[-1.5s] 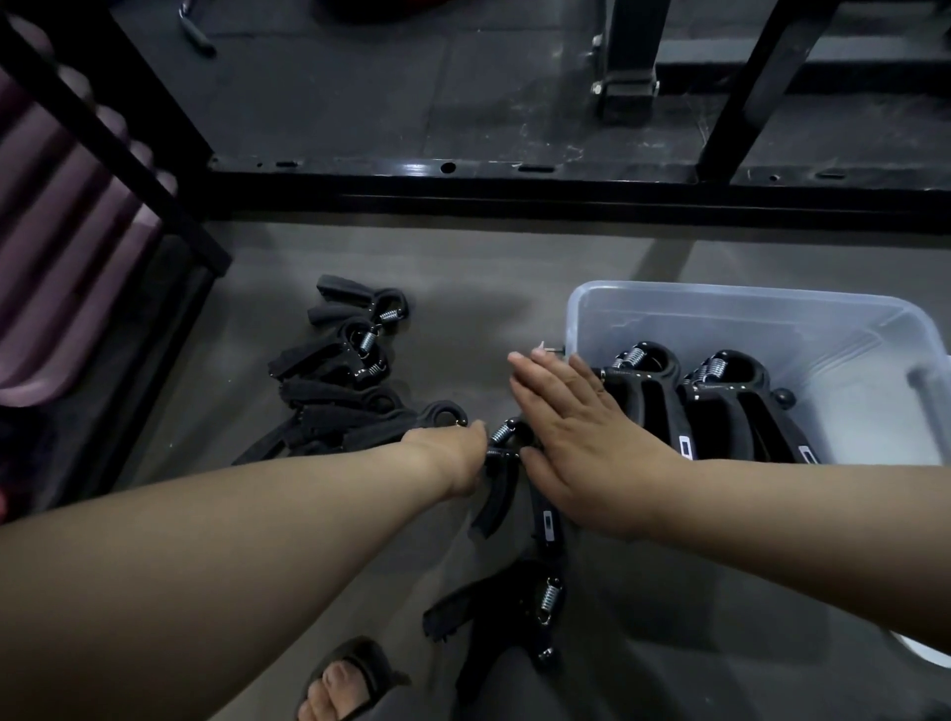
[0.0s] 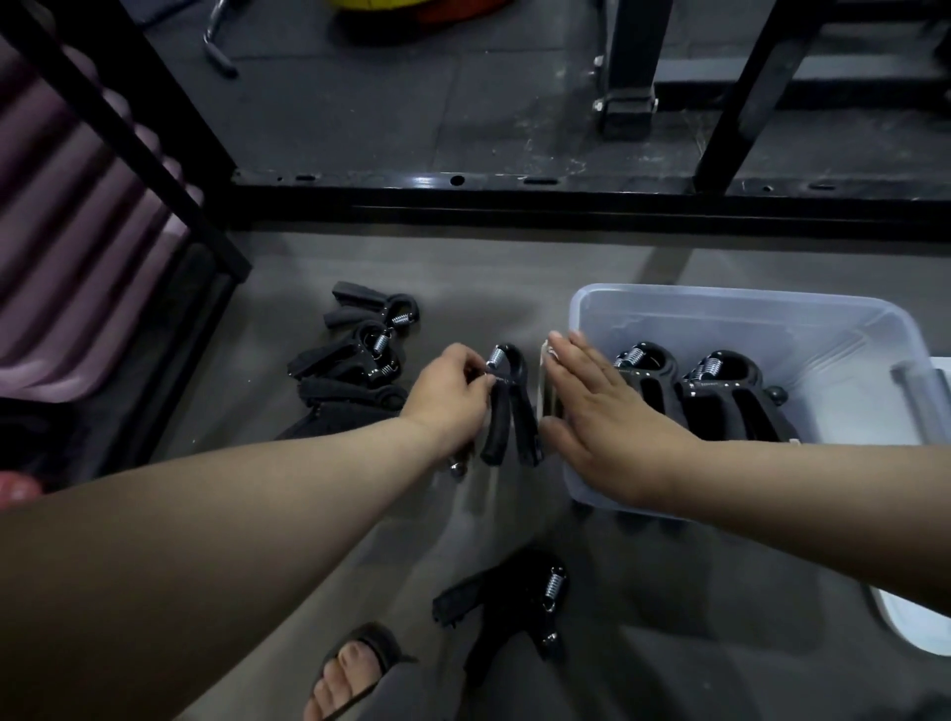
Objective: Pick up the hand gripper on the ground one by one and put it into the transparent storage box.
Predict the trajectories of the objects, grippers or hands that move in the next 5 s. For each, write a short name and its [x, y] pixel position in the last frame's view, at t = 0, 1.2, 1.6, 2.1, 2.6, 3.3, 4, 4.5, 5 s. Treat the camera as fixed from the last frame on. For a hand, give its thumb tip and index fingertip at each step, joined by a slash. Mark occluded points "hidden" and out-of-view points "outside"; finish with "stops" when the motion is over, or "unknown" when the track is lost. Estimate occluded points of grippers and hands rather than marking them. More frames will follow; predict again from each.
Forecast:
black hand gripper: [508, 395] [667, 406] [884, 347] [829, 404] [809, 430] [805, 432] [802, 435] [799, 434] hidden
left hand: [492, 374]/[483, 371] [705, 300]/[695, 292] [643, 402]/[645, 390] [613, 407]/[609, 384] [615, 406]/[614, 393] [622, 404]/[624, 383] [615, 402]/[621, 381] [599, 394]/[619, 368] [504, 374]/[505, 337]
right hand: [540, 411]/[545, 341] [633, 399]/[617, 376] [850, 344]/[846, 357] [837, 410]/[813, 423] [835, 439]/[806, 448] [826, 472]/[805, 464] [820, 471]/[819, 466] [853, 411]/[852, 420] [588, 347]/[582, 316]

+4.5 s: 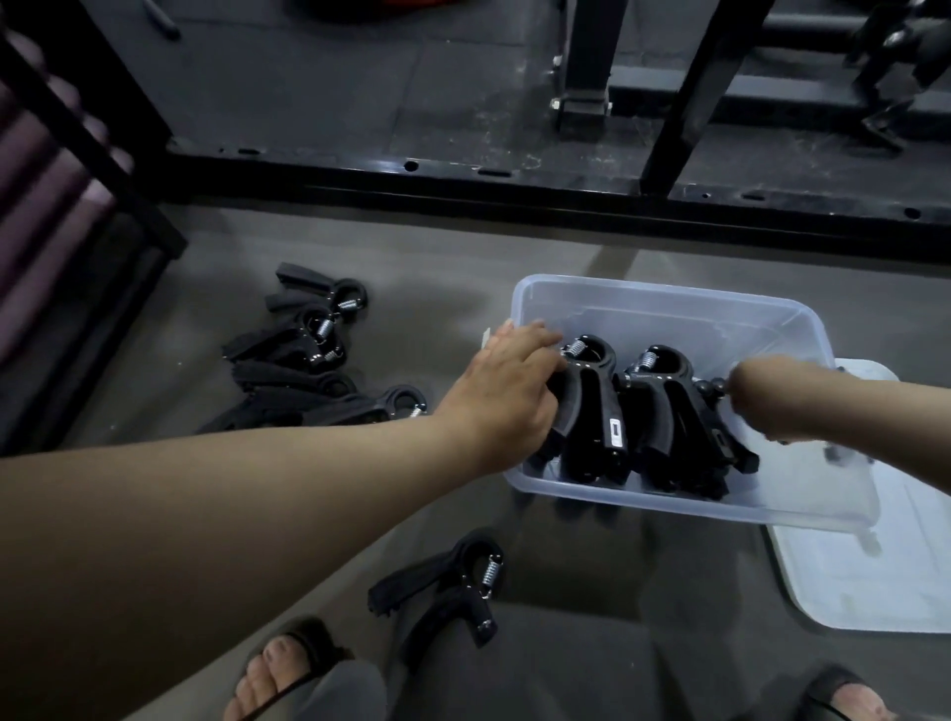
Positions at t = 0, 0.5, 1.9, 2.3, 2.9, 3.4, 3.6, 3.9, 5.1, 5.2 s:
black hand gripper: [321, 294] [321, 294] [337, 280] [403, 258] [432, 254] [588, 364] [629, 354] [608, 390] [584, 395] [582, 395]
left hand: [538, 384]/[559, 359] [447, 361]/[450, 325] [358, 294]/[350, 277] [375, 218]/[383, 237] [383, 207]/[407, 221] [571, 306]/[586, 308] [530, 332]/[556, 305] [531, 363]/[554, 337] stops
right hand: [771, 406]/[769, 414] [528, 336]/[526, 306] [481, 346]/[479, 296] [479, 342]/[479, 286] [507, 390]/[522, 325] [608, 383]/[624, 386] [649, 383]/[670, 395] [641, 398]/[667, 416] [598, 399]/[630, 394] [599, 399]/[631, 397]

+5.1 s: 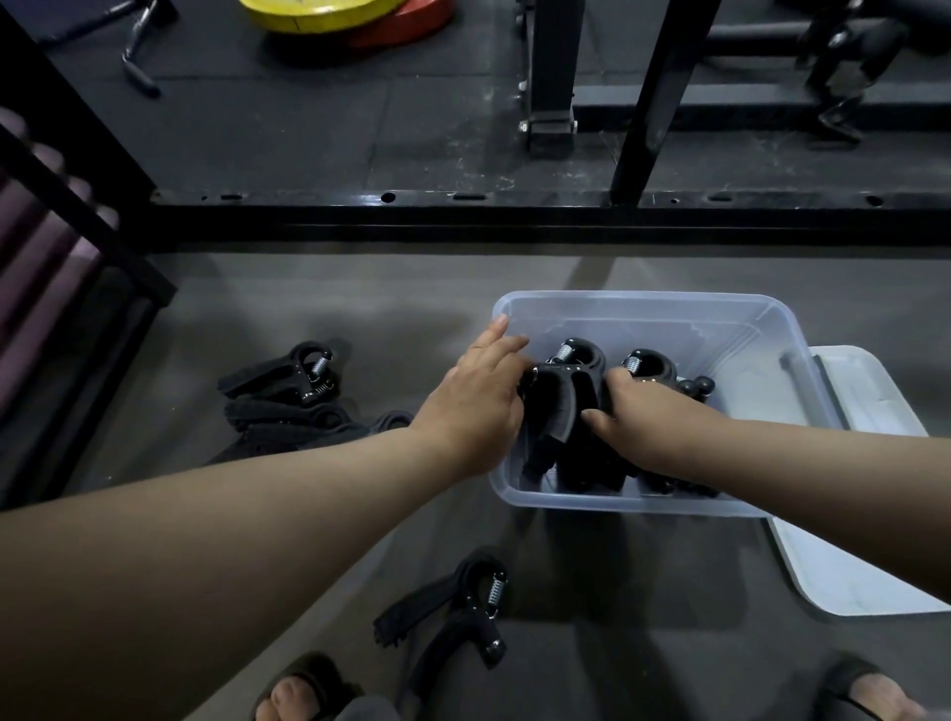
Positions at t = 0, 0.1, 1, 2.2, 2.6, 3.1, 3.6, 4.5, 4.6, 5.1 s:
black hand gripper: [281, 370] [281, 370] [277, 367] [319, 337] [383, 347] [425, 361] [566, 372] [670, 388] [666, 394] [663, 401]
left hand: [511, 380]/[531, 351] [511, 379]/[531, 350] [342, 388]/[334, 366] [339, 327]/[303, 340] [373, 301]/[382, 341] [396, 315]/[426, 341] [516, 321]/[569, 373] [540, 412]/[553, 385] [538, 422]/[554, 389] [538, 425]/[554, 391]
right hand: [583, 407]/[614, 400] [584, 407]/[615, 402] [453, 359]/[468, 307] [451, 383]/[464, 333] [457, 471]/[453, 420] [487, 464]/[478, 431] [506, 410]/[527, 377] [687, 400]/[688, 391] [677, 395]/[680, 397] [684, 418]/[703, 410]

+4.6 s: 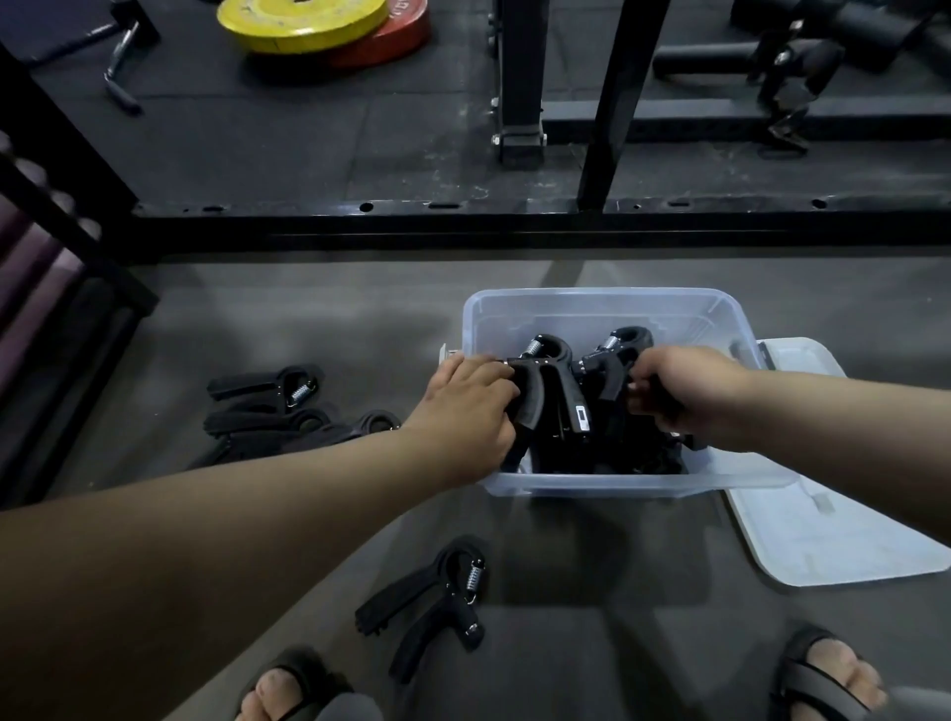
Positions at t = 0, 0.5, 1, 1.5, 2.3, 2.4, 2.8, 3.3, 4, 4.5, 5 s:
black hand gripper: [357, 428] [357, 428] [357, 428] [357, 428] [357, 428] [357, 428] [357, 428] [357, 428] [350, 439] [357, 401] [329, 374]
left hand: [507, 409]/[523, 380] [507, 412]/[523, 382] [505, 417]/[522, 391] [504, 420]/[517, 398] [489, 397]/[488, 342] [485, 394]/[484, 336] [470, 390]/[467, 338] [363, 411]/[352, 398] [385, 441]/[365, 416] [351, 364]/[358, 392] [327, 325]/[346, 347]
right hand: [635, 381]/[636, 382] [644, 403]/[662, 396] [646, 410]/[662, 389] [648, 415]/[665, 389] [573, 401]/[581, 383] [565, 403]/[578, 385] [492, 403]/[492, 355] [432, 373]/[441, 323] [431, 376]/[440, 321] [423, 395]/[441, 342] [444, 446]/[435, 385]

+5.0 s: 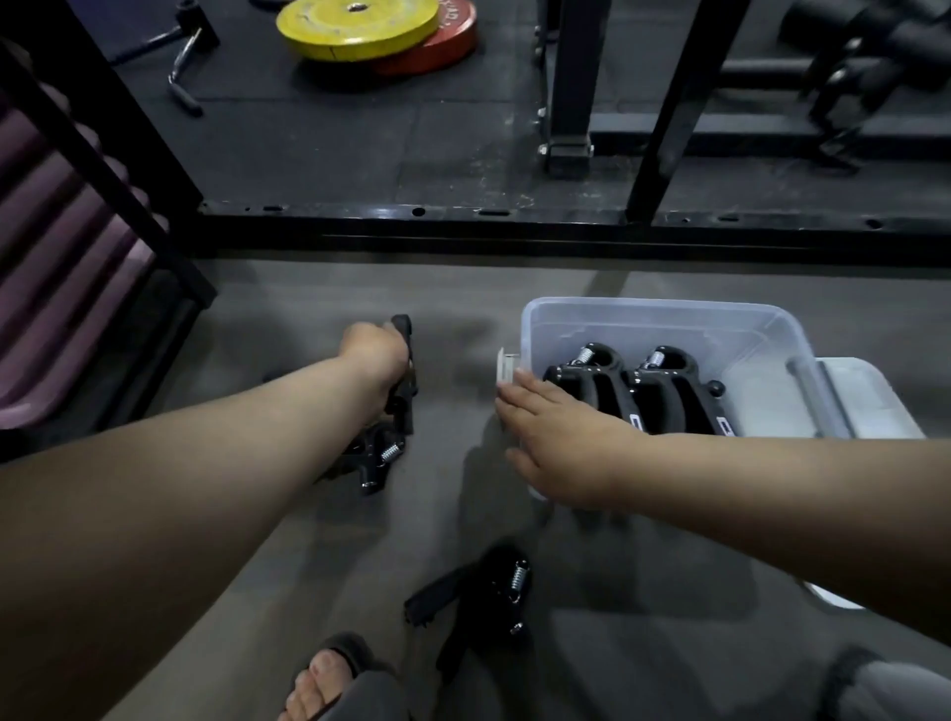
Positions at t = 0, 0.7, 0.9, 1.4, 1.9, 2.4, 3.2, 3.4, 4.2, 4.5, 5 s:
black hand gripper: [401, 372] [604, 350] [615, 365] [619, 362] [619, 368] [605, 387] [599, 385] [600, 386] [589, 381] [593, 376] [599, 367]
left hand: [390, 325]/[406, 347] [573, 317]/[583, 327] [533, 336]/[555, 341] [604, 397]/[587, 400] [543, 387]/[550, 347] [539, 385]/[547, 348] [539, 385]/[549, 344] [541, 385]/[551, 346] [539, 386]/[546, 343] [535, 387]/[528, 333] [394, 404]/[390, 378]
right hand: [504, 446]/[494, 387] [594, 399]/[577, 343] [627, 411]/[596, 367] [607, 382]/[595, 380] [630, 382]/[623, 382] [622, 383]/[642, 393] [610, 385]/[631, 380] [611, 382]/[632, 381] [598, 361]/[605, 344] [544, 361]/[529, 323] [488, 371]/[485, 333]

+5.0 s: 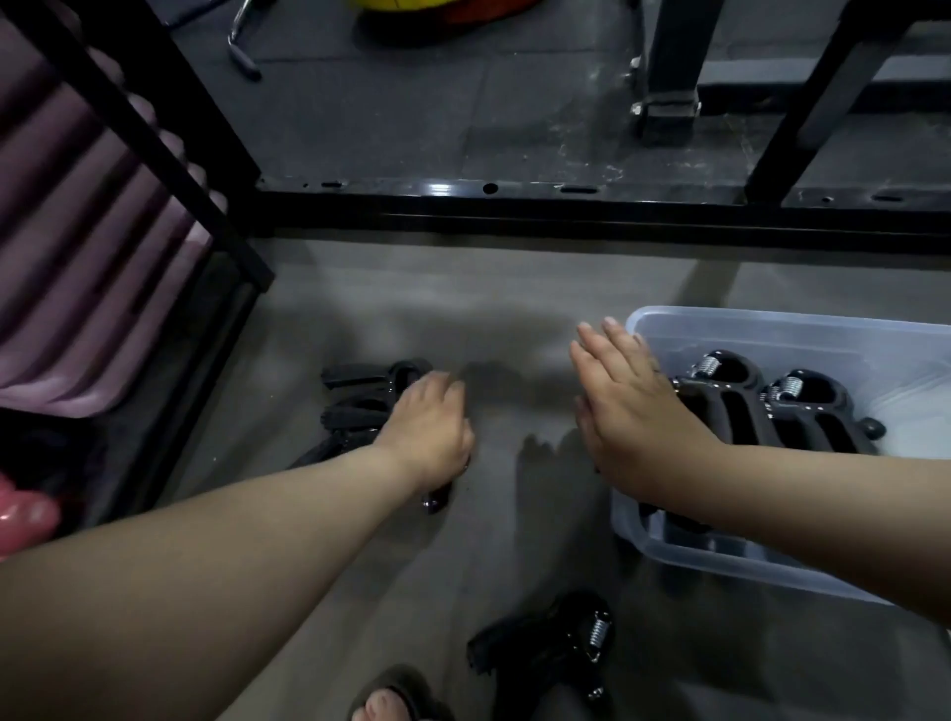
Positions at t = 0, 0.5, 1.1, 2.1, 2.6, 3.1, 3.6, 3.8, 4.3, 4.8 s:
black hand gripper: [377, 382] [377, 382] [390, 385] [403, 388] [405, 388] [398, 390] [429, 392] [471, 379] [579, 379] [759, 446]
left hand: [464, 419]/[458, 385] [428, 418]/[401, 390] [429, 418]/[400, 381] [455, 416]/[433, 378] [455, 416]/[436, 383] [449, 422]/[433, 390] [455, 368]/[422, 358] [475, 315]/[454, 332] [546, 296]/[556, 325] [683, 359]/[723, 386]
right hand: [584, 399]/[579, 348] [584, 405]/[580, 364] [586, 405]/[581, 365] [590, 408]/[580, 368] [588, 407]/[580, 366] [586, 404]/[596, 350] [589, 407]/[593, 363] [589, 435]/[590, 391] [651, 436]/[651, 344] [834, 452]/[750, 467]

